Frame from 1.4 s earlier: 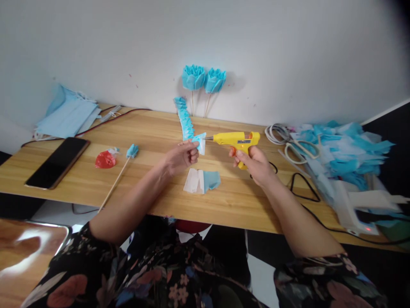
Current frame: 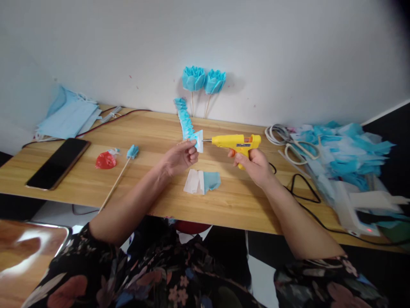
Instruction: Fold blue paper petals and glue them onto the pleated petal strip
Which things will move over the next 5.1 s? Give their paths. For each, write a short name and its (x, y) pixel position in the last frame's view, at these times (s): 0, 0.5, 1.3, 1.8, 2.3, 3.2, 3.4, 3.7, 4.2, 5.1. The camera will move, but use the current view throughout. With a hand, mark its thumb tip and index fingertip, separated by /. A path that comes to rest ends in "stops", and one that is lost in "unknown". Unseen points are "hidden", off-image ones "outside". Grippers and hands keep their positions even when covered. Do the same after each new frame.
yellow hot glue gun: (238, 143) (238, 143) (262, 133) (254, 143) stops
blue and white paper petal: (198, 140) (199, 141) (196, 138) (197, 139) (213, 138) (210, 149) (211, 150) stops
left hand: (199, 141)/(188, 146) (200, 141)/(190, 147) (197, 139)/(188, 145) (200, 140)/(189, 146) (216, 141)/(203, 144) (211, 148)/(200, 152) (211, 149)/(201, 153) (209, 150)/(200, 153) (211, 150)/(201, 154) (209, 151)/(204, 154)
right hand: (234, 152)/(230, 153) (233, 153)/(231, 155) (253, 141)/(248, 134) (259, 142)/(262, 151) (236, 123)/(227, 127) (222, 137)/(211, 143) (218, 139)/(211, 146) (217, 140)/(214, 150) (215, 144)/(212, 148) (212, 148)/(210, 145)

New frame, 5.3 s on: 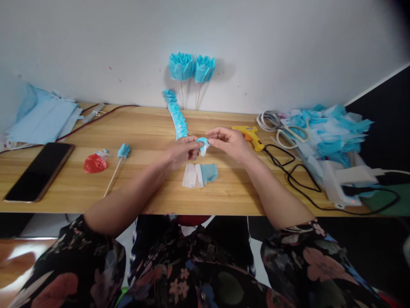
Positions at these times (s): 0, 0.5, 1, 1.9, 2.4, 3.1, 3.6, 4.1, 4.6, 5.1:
blue and white paper petal: (204, 145) (204, 146) (205, 146) (203, 146) (203, 144) (200, 137) (200, 136) (198, 134) stops
left hand: (203, 144)/(199, 147) (205, 145)/(200, 148) (203, 144)/(201, 149) (205, 146)/(201, 149) (203, 143)/(195, 146) (203, 136)/(189, 141) (201, 136)/(193, 141) stops
right hand: (207, 142)/(204, 136) (207, 144)/(203, 136) (209, 144)/(203, 136) (208, 145)/(202, 136) (210, 139)/(204, 131) (215, 136)/(208, 124) (204, 143)/(199, 142) (204, 141)/(200, 143) (207, 141)/(200, 135) (205, 140)/(203, 141)

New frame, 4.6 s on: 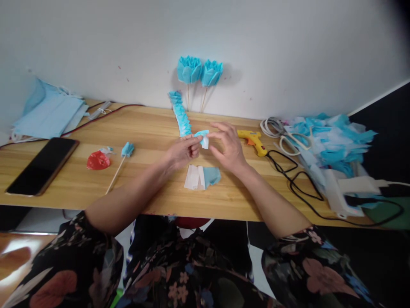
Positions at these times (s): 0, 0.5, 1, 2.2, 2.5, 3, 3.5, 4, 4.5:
left hand: (203, 137)/(194, 141) (206, 136)/(197, 142) (207, 138)/(197, 143) (210, 141)/(203, 146) stops
right hand: (211, 144)/(205, 137) (209, 143)/(207, 143) (209, 142)/(211, 142) (210, 142)/(208, 135) (209, 143)/(206, 136) (212, 142)/(211, 145) (212, 144)/(216, 147) stops

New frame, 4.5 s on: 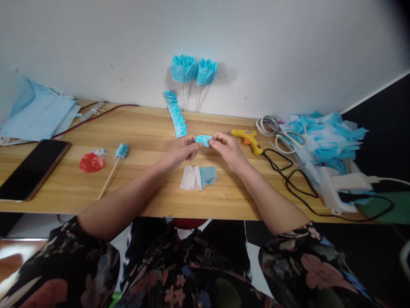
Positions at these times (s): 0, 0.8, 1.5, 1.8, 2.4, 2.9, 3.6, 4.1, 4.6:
blue and white paper petal: (203, 139) (202, 140) (203, 137) (203, 138) (201, 137) (200, 137) (206, 145) (211, 142) (210, 143)
left hand: (203, 144)/(197, 146) (200, 136)/(194, 143) (199, 133)/(194, 142) (197, 133)/(193, 142) (204, 144)/(199, 143) (202, 142)/(198, 145) (206, 152)/(202, 152) (209, 150)/(207, 150) (212, 151)/(206, 152)
right hand: (208, 141)/(214, 146) (204, 145)/(210, 149) (206, 142)/(210, 147) (205, 143)/(210, 147) (204, 143)/(209, 148) (203, 144)/(206, 148) (210, 138)/(205, 137) (214, 134)/(212, 130) (213, 134)/(211, 128)

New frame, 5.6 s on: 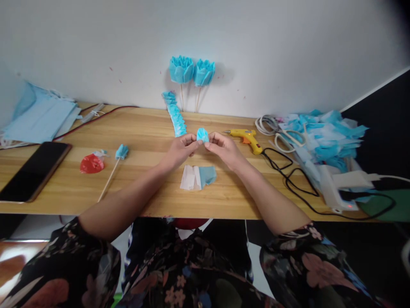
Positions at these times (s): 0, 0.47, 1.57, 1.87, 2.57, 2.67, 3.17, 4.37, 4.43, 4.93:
left hand: (205, 142)/(198, 147) (206, 143)/(197, 150) (201, 136)/(194, 145) (196, 130)/(193, 143) (200, 138)/(195, 144) (199, 137)/(194, 143) (202, 141)/(197, 147) (206, 145)/(200, 147) (206, 145)/(200, 147) (200, 140)/(194, 143)
right hand: (203, 143)/(207, 145) (204, 145)/(210, 147) (203, 146)/(209, 148) (202, 147)/(209, 148) (202, 147)/(207, 148) (201, 149)/(204, 148) (212, 132)/(209, 134) (213, 133)/(212, 131) stops

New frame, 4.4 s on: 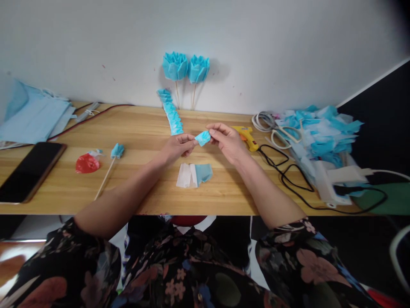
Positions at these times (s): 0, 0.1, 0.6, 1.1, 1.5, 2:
blue and white paper petal: (203, 138) (202, 138) (199, 136) (186, 137) (201, 153) (199, 155)
left hand: (201, 143)/(196, 145) (201, 143)/(195, 145) (195, 138)/(189, 141) (177, 136)/(174, 141) (170, 144)/(173, 145) unknown
right hand: (208, 131)/(207, 129) (207, 131)/(207, 129) (204, 130)/(205, 128) (188, 135)/(189, 132) (204, 146)/(203, 146) (256, 140)/(256, 141)

